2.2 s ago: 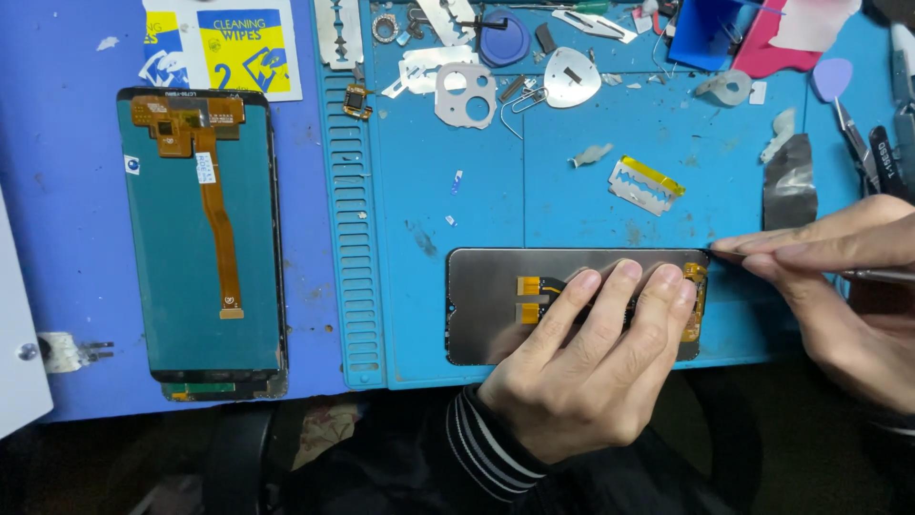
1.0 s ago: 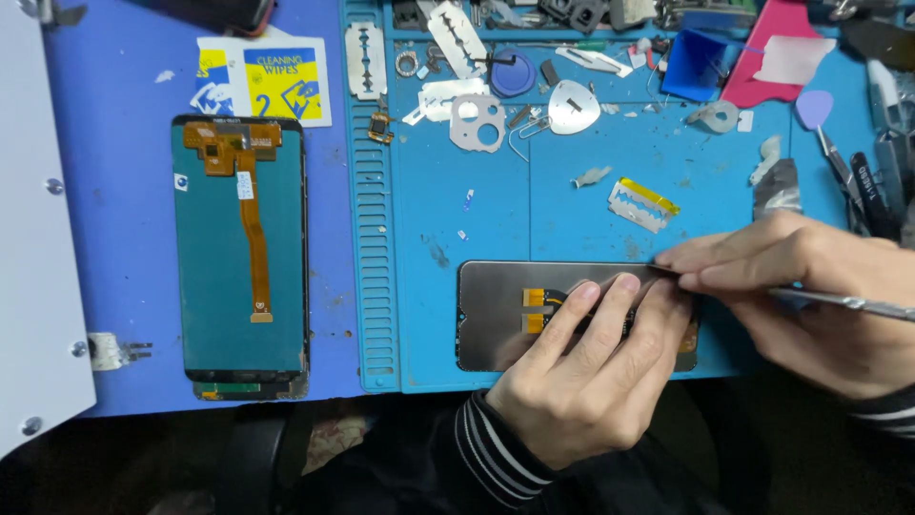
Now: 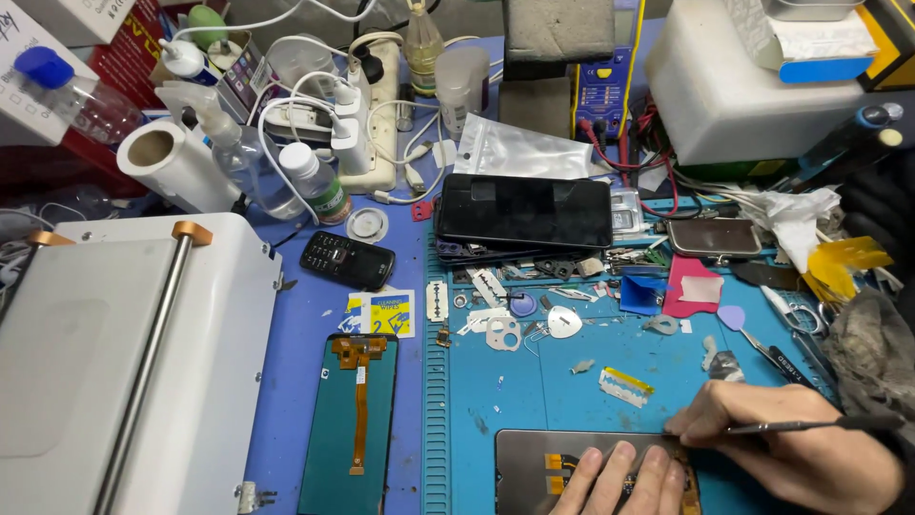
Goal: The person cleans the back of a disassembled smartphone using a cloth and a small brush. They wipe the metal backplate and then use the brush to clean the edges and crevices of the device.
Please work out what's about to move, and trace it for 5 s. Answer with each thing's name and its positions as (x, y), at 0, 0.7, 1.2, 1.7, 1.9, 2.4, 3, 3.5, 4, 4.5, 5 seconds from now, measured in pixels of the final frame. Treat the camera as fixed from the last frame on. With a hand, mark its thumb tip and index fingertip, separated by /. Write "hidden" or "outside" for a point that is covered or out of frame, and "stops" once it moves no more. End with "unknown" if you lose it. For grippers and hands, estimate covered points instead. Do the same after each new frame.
gray metal-backed phone screen: (598, 478) (601, 477) (601, 480) (587, 473) (582, 471) (580, 479) (577, 478) (584, 480) (584, 481) (561, 480) (566, 485)
thin metal scraping tool: (785, 426) (754, 433) (754, 415) (771, 413) (742, 426) (701, 422) (699, 438) (694, 419) (665, 420) (719, 425) (638, 423)
left hand: (677, 484)/(677, 465) (687, 489)/(683, 466) (685, 487)/(681, 467) (655, 483)/(664, 455) (649, 474)/(653, 452) (639, 491)/(648, 462) (630, 495)/(640, 464) (637, 497)/(644, 462) (634, 500)/(645, 472) (555, 502)/(561, 473) (558, 488)/(559, 474)
right hand: (696, 438)/(691, 448) (689, 441)/(677, 446) (677, 437)/(676, 440) (688, 437)/(679, 430) (670, 438)/(666, 434) (640, 442)/(643, 437) (647, 449)/(628, 446) (647, 450)/(641, 435) (615, 442)/(612, 435) (663, 436)/(656, 445) (595, 448)/(596, 436)

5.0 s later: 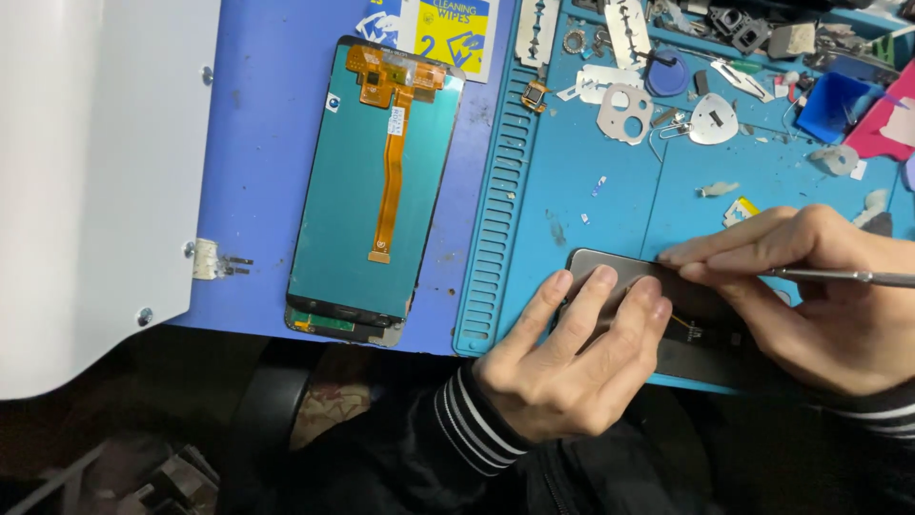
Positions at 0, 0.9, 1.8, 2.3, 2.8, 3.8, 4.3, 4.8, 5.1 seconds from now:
gray metal-backed phone screen: (672, 322) (673, 318) (677, 312) (680, 313) (677, 313) (692, 320) (708, 308) (671, 299) (664, 300)
thin metal scraping tool: (826, 275) (889, 295) (813, 251) (803, 248) (780, 249) outside outside outside outside
left hand: (661, 322)/(661, 304) (667, 312)/(667, 300) (666, 318)/(671, 294) (663, 322)/(671, 291) (654, 326)/(664, 294) (671, 310)/(680, 300) (664, 317)/(692, 286) (634, 293)/(661, 276) (628, 291)/(656, 276)
right hand: (713, 280)/(731, 270) (776, 294)/(797, 287) (689, 258)/(717, 257) (673, 255)/(696, 253) (660, 247)/(675, 252) (779, 291)/(792, 291) (823, 282)/(800, 286) (831, 287)/(804, 293) (836, 294)/(815, 299)

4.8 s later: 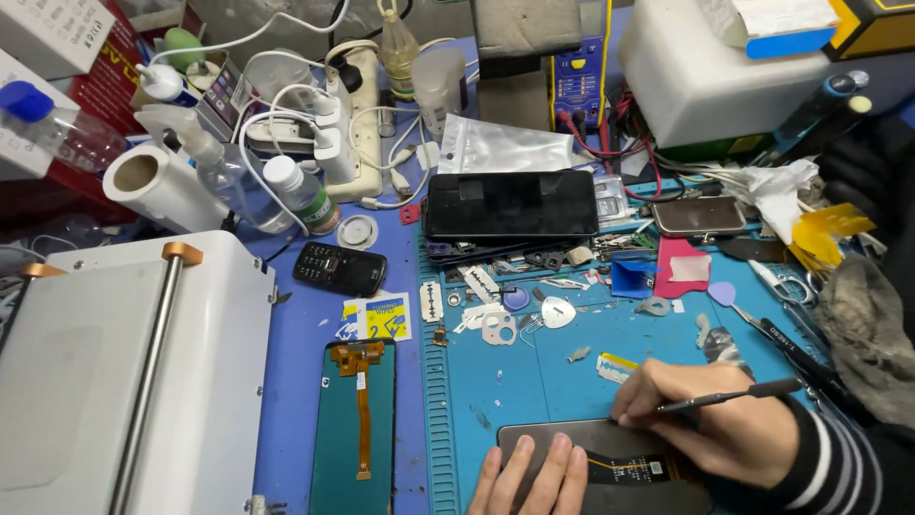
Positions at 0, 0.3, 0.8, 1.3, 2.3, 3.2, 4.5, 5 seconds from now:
gray metal-backed phone screen: (602, 469) (599, 472) (597, 470) (600, 471) (578, 475) (547, 501) (563, 495) (578, 494)
thin metal scraping tool: (708, 402) (717, 410) (717, 399) (734, 395) (707, 402) (584, 417) (611, 420) (706, 432)
left hand: (577, 475)/(579, 452) (574, 475)/(576, 454) (575, 474)/(576, 454) (572, 475)/(577, 456) (550, 481)/(563, 461) outside/(542, 481) (545, 506)/(556, 482) (564, 493)/(565, 481)
right hand: (646, 417)/(647, 427) (656, 421)/(657, 428) (657, 420)/(662, 428) (664, 422)/(670, 429) (635, 428)/(628, 430) (536, 447)/(546, 448) (555, 451)/(556, 451) (651, 446)/(655, 445)

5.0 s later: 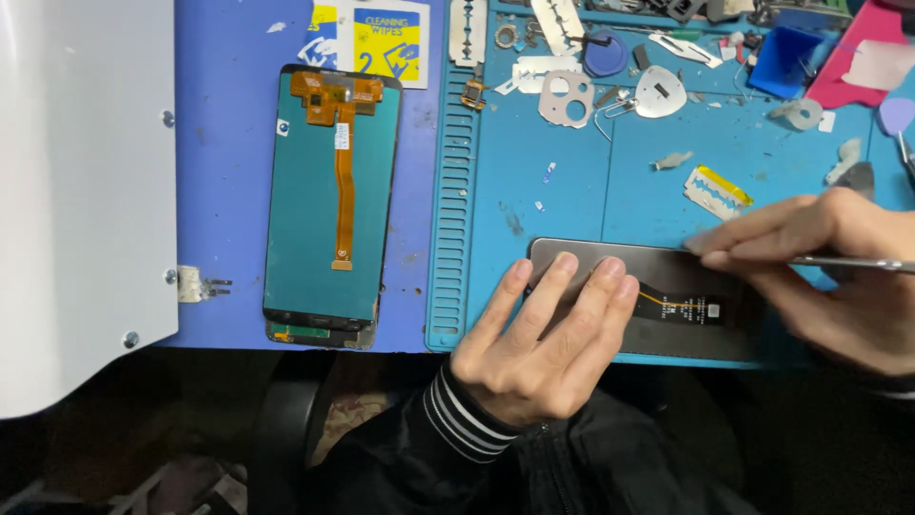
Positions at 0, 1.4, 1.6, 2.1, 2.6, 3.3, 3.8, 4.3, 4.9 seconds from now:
gray metal-backed phone screen: (643, 300) (654, 304) (654, 304) (650, 311) (672, 302) (678, 280) (673, 280) (674, 281) (667, 284)
thin metal scraping tool: (844, 263) outside outside outside (873, 273) (837, 200) (716, 205) (677, 187) (655, 197)
left hand: (622, 295)/(629, 281) (618, 293)/(639, 284) (621, 291)/(638, 285) (626, 303)/(637, 292) (644, 297)/(654, 288) (620, 307)/(655, 251) (604, 298)/(647, 253) (609, 291)/(650, 256) (604, 293)/(637, 261)
right hand: (736, 258)/(745, 260) (812, 268)/(884, 279) (812, 271)/(879, 285) (787, 272)/(838, 287) (738, 256)/(727, 260) (688, 215)/(682, 223) (634, 207)/(629, 215) (612, 197)/(604, 211) (600, 199)/(596, 214)

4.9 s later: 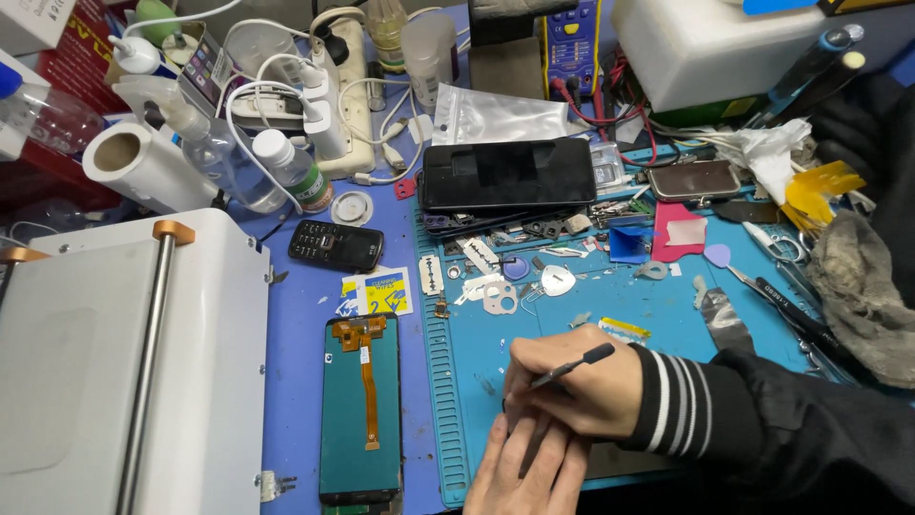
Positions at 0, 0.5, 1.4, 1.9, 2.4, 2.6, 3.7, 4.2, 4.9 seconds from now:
gray metal-backed phone screen: (609, 433) (610, 437) (611, 449) (580, 434) (586, 432) (599, 440) outside outside outside
thin metal scraping tool: (559, 373) (547, 370) (890, 397) (906, 401) outside (913, 387) (912, 385) (902, 385) (894, 385)
left hand: (566, 452)/(585, 423) (567, 452)/(588, 423) (748, 513)/(683, 386) (738, 479)/(637, 372) (734, 492)/(677, 375) (697, 479)/(710, 393) outside outside/(731, 508) (706, 514)/(710, 485)
right hand: (527, 384)/(529, 394) (517, 396)/(522, 395) (746, 376)/(782, 380) (747, 379)/(780, 383) (765, 353)/(804, 363) (762, 352)/(804, 364) (759, 359)/(792, 367) (751, 367)/(779, 375) (744, 370)/(773, 378)

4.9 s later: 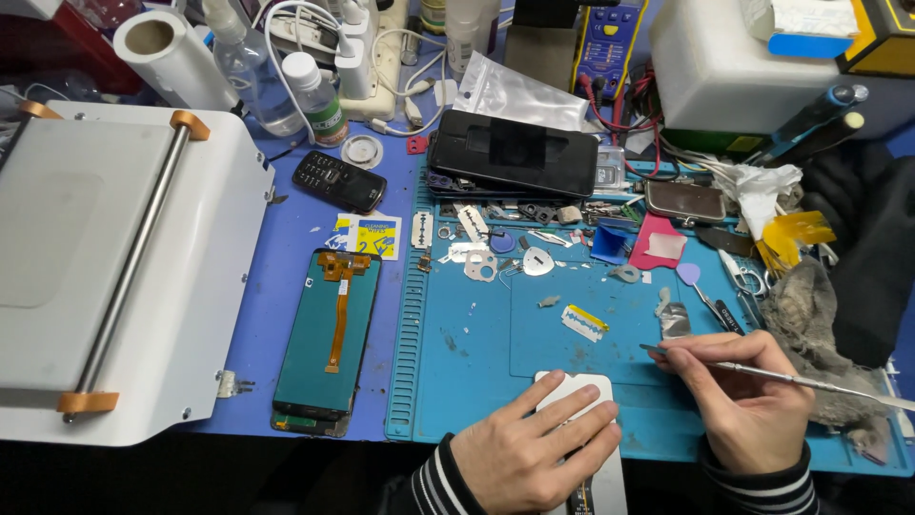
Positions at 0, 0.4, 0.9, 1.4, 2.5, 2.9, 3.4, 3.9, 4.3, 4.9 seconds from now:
gray metal-backed phone screen: (579, 466) (580, 467) (583, 463) (586, 467) (600, 492) (599, 498) (591, 461) (589, 464) (592, 473) (594, 480)
thin metal scraping tool: (789, 379) (747, 385) (760, 377) (681, 443) (752, 413) (739, 425) (719, 422) (717, 426) (720, 419) (722, 405)
left hand: (605, 452)/(615, 433) (599, 450)/(614, 430) (602, 448)/(620, 428) (603, 454)/(623, 430) (624, 476)/(639, 451) (620, 478)/(636, 456) (625, 479)/(634, 451) (625, 467)/(636, 447) (620, 467)/(637, 449) (612, 464)/(634, 443)
right hand: (672, 351)/(694, 361) (639, 371)/(651, 366) (654, 363)/(667, 362) (650, 388)/(640, 389) (654, 388)/(678, 401) (644, 401)/(659, 402) (648, 406)/(636, 405) (650, 401)/(635, 405) (650, 401)/(636, 401) (648, 393)/(638, 398)

